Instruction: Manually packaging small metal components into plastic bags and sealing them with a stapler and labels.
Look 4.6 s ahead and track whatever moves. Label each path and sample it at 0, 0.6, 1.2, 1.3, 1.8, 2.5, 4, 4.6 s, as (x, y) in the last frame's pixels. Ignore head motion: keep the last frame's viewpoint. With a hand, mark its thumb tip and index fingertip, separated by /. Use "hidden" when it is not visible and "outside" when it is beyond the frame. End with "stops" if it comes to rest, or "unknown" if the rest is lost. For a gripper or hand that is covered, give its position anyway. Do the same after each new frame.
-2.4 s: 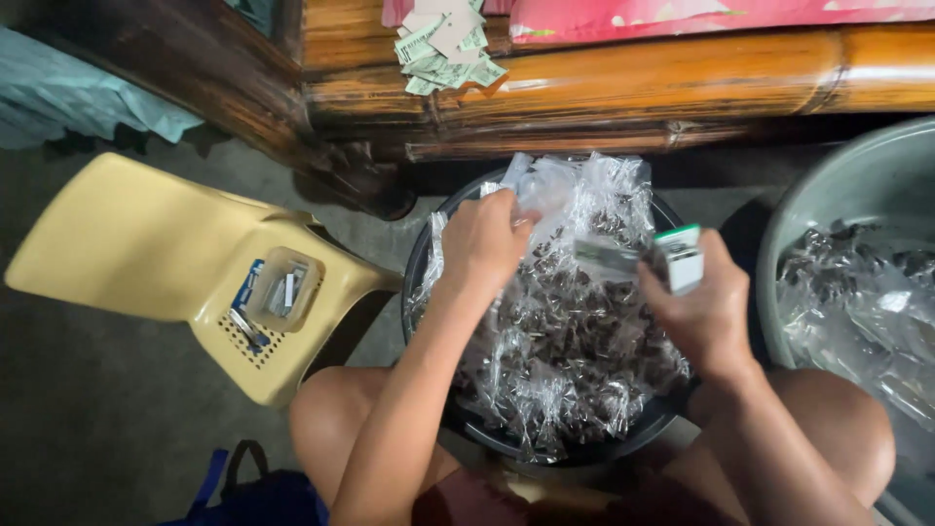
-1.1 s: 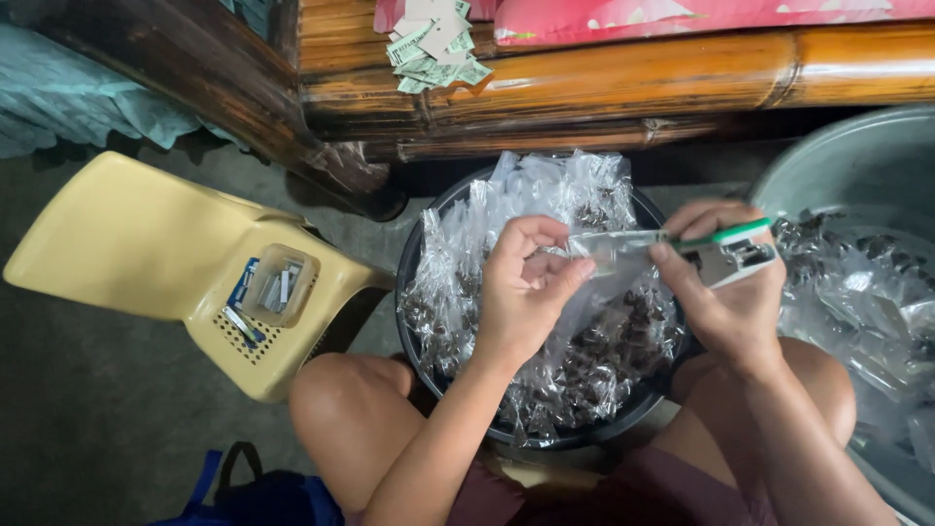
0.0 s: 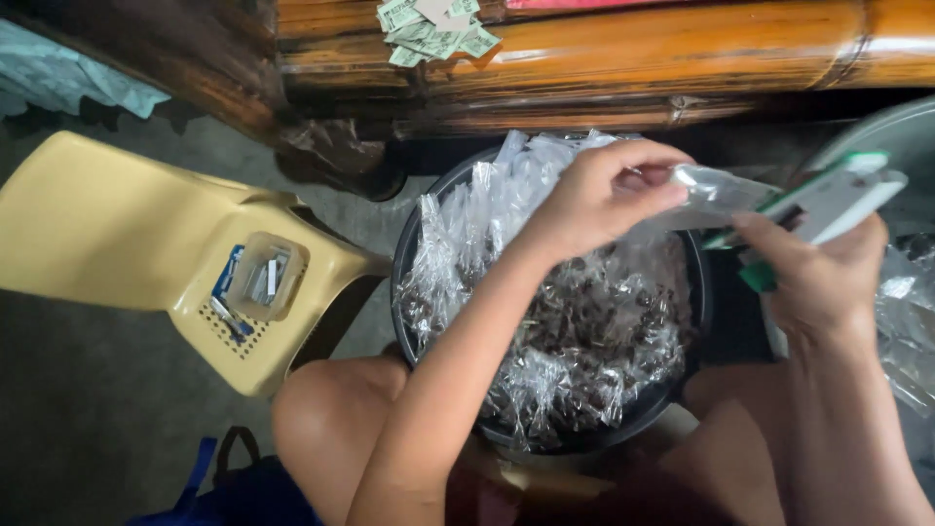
green and white stapler: (812, 212) (861, 236) (746, 230) (712, 235) (761, 255) (770, 269) (750, 232) (797, 231)
labelled bunch of filled clear bags: (694, 212) (741, 198) (657, 244) (634, 252) (641, 259) (646, 291) (634, 283) (606, 289)
left hand: (674, 195)/(678, 165) (587, 205)/(570, 204) (607, 190)/(597, 169) (625, 191)/(617, 167) (671, 285)/(648, 162) (658, 285)/(668, 221) (634, 262)/(623, 256) (590, 269)/(584, 266)
right hand: (751, 222)/(777, 206) (819, 235)/(865, 204) (697, 244)/(729, 227) (665, 249)/(698, 236) (686, 280)/(717, 246) (689, 286)/(728, 256) (749, 209)/(724, 213) (836, 188)/(780, 199)

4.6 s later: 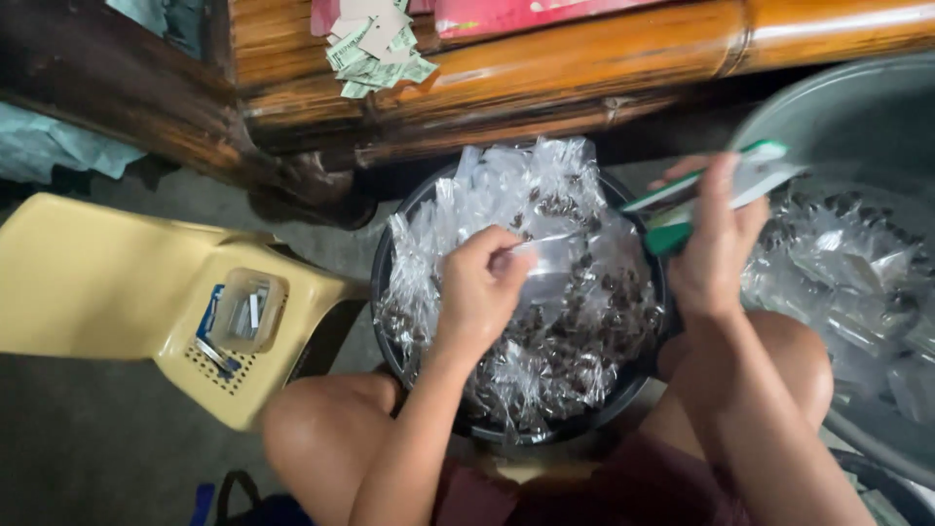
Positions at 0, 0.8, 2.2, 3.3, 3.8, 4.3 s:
green and white stapler: (709, 193) (634, 200) (632, 239) outside hidden hidden
labelled bunch of filled clear bags: (552, 270) (596, 281) (562, 261) (807, 233) outside hidden
left hand: (535, 254)/(529, 251) (599, 265)/(591, 260) (559, 257)/(547, 229) (571, 332)/(577, 297) (524, 325)/(531, 299) (408, 94)/(413, 96)
right hand: (731, 149)/(691, 166) (619, 158)/(627, 206) (593, 261)/(611, 240) (902, 169)/outside outside unknown

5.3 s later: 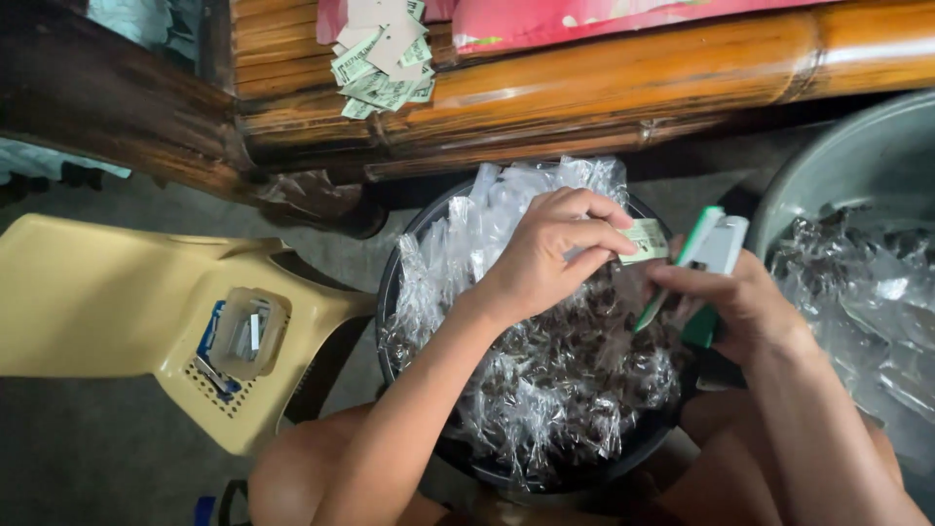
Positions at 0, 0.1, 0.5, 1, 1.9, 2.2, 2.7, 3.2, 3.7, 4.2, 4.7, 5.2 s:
green and white stapler: (701, 266) (730, 251) (775, 227) (715, 233) (704, 360) (709, 328) (660, 277) (693, 254) (739, 241) (719, 242) (642, 262) (709, 307)
pale green printed label: (640, 241) (648, 228) (688, 220) (636, 222) (567, 396) (598, 355) (584, 348) (595, 271) (633, 233) (619, 241) (574, 253) (577, 292)
bunch of filled clear bags: hidden hidden (525, 187) (519, 240) (598, 417) (590, 401) (598, 383) (595, 310) (621, 262) (618, 269) (583, 283) (560, 329)
left hand: (611, 253)/(629, 255) (612, 248)/(631, 249) (540, 184)/(543, 161) (505, 236)/(501, 232) (588, 416)/(604, 408) (584, 392)/(588, 381) (607, 353)/(599, 349) (590, 296)/(585, 268) (495, 246)/(472, 236) (473, 234)/(473, 234) (503, 248)/(494, 234) (541, 360)/(500, 312)
right hand: (667, 277)/(669, 254) (685, 266)/(691, 239) (716, 245)/(752, 208) (662, 253)/(686, 232) (633, 392)/(648, 352) (677, 348)/(674, 294) (668, 243)/(640, 281) (642, 274)/(645, 240) (677, 257)/(699, 232) (662, 263)/(677, 241) (609, 269)/(643, 253) (622, 303)/(660, 293)

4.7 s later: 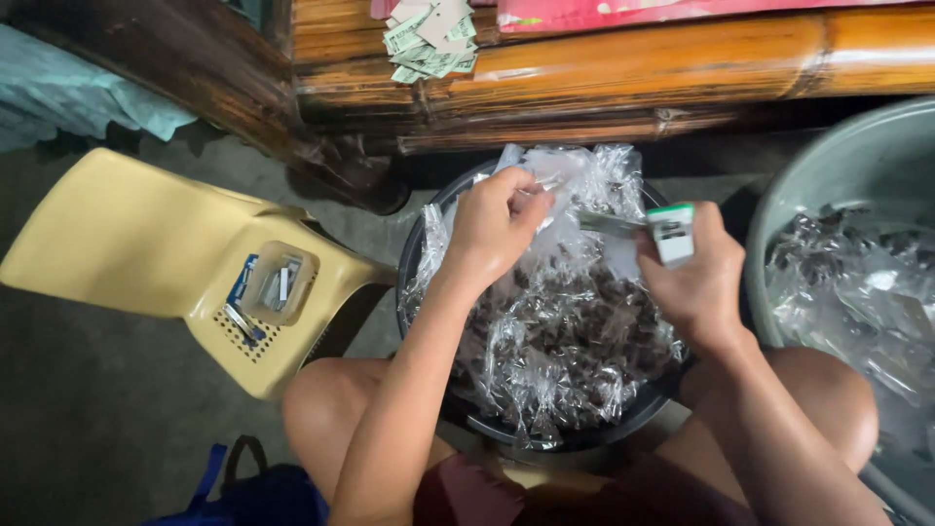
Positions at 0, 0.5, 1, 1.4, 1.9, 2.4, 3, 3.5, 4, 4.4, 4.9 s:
green and white stapler: (669, 234) (733, 252) (700, 271) (680, 274) (697, 281) (730, 270) (782, 235) (754, 201) (750, 213) (737, 216) (626, 244)
pale green printed label: (608, 224) (618, 238) (619, 259) (620, 259) (621, 260) (605, 277) (619, 259) (604, 233) (662, 202) (648, 216) hidden
bunch of filled clear bags: (614, 251) (605, 259) (602, 258) (614, 269) (602, 281) (620, 300) (626, 288) (615, 273) (652, 234) (625, 237) (572, 271)
left hand: (547, 209)/(539, 198) (594, 269)/(559, 234) (583, 234)/(589, 217) (595, 249)/(598, 237) (585, 248)/(592, 235) (613, 288)/(634, 268) (612, 273)/(607, 246) (600, 243)/(605, 236) (508, 242)/(501, 236) (504, 255)/(497, 255) (573, 260)/(562, 256)
right hand: (639, 240)/(671, 225) (656, 250)/(692, 239) (656, 283)/(678, 253) (655, 276)/(671, 251) (654, 274)/(684, 260) (662, 285)/(698, 262) (723, 219)/(731, 209) (727, 182)/(711, 187) (703, 230)/(717, 203) (688, 235)/(705, 209) (583, 258)/(603, 237)

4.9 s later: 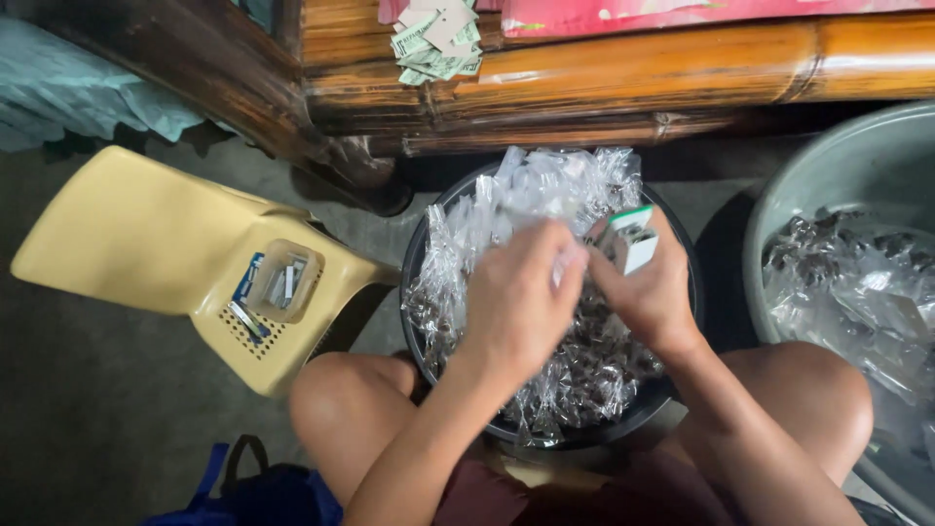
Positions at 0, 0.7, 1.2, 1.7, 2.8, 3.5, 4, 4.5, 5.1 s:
green and white stapler: (630, 241) (744, 265) (760, 220) (682, 209) (666, 271) (688, 283) (823, 217) (836, 265) (846, 303)
bunch of filled clear bags: (577, 266) (629, 296) (623, 290) (623, 297) (608, 276) (626, 317) (694, 294) (887, 216) hidden
left hand: (579, 254)/(568, 250) (634, 318)/(653, 290) (623, 275)/(619, 252) (620, 277)/(607, 271) (640, 312)/(599, 240) (625, 307)/(610, 221) (604, 342)/(616, 325) (459, 87)/(460, 66) (437, 43)/(431, 38)
right hand: (588, 254)/(607, 234) (667, 291)/(702, 260) (720, 200)/(727, 204) (660, 181)/(666, 225) (622, 287)/(651, 259) (642, 286)/(659, 279) (795, 240)/(822, 210) (869, 285)/(891, 261) (823, 320)/(856, 309)

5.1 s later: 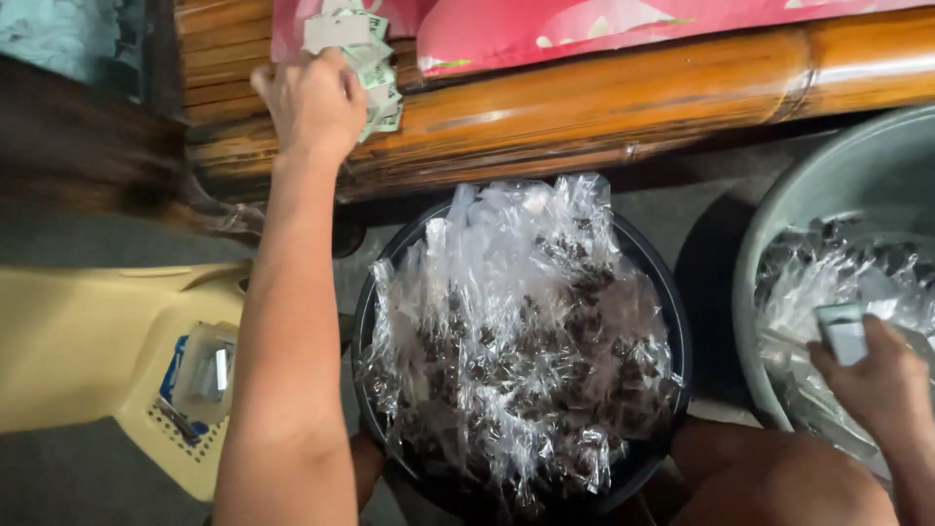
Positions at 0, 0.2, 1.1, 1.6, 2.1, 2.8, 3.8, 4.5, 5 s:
green and white stapler: (843, 333) (865, 304) (907, 282) (831, 274) (843, 320) (843, 280) (747, 262) (739, 358) (763, 379)
pale green printed label: (348, 73) (465, 107) (756, 252) (708, 262) (724, 291) (715, 266) (645, 264) (579, 363) (605, 383)
small filled clear bag: hidden hidden hidden hidden hidden hidden (510, 228) (559, 401) (612, 434)
left hand: (348, 86)/(339, 80) (422, 132)/(429, 129) (518, 217)/(520, 210) (505, 225)/(499, 200) (583, 232)/(578, 194) (570, 296)/(562, 262) (500, 242)/(503, 236) (593, 456)/(560, 352) (642, 461)/(650, 424)
right hand: (819, 354)/(855, 340) (787, 323)/(807, 283) (802, 285)/(845, 256) (758, 280)/(795, 254) (788, 311)/(837, 275) (772, 292)/(791, 259) (694, 277)/(719, 248) (647, 377)/(668, 333) (667, 395)/(693, 381)

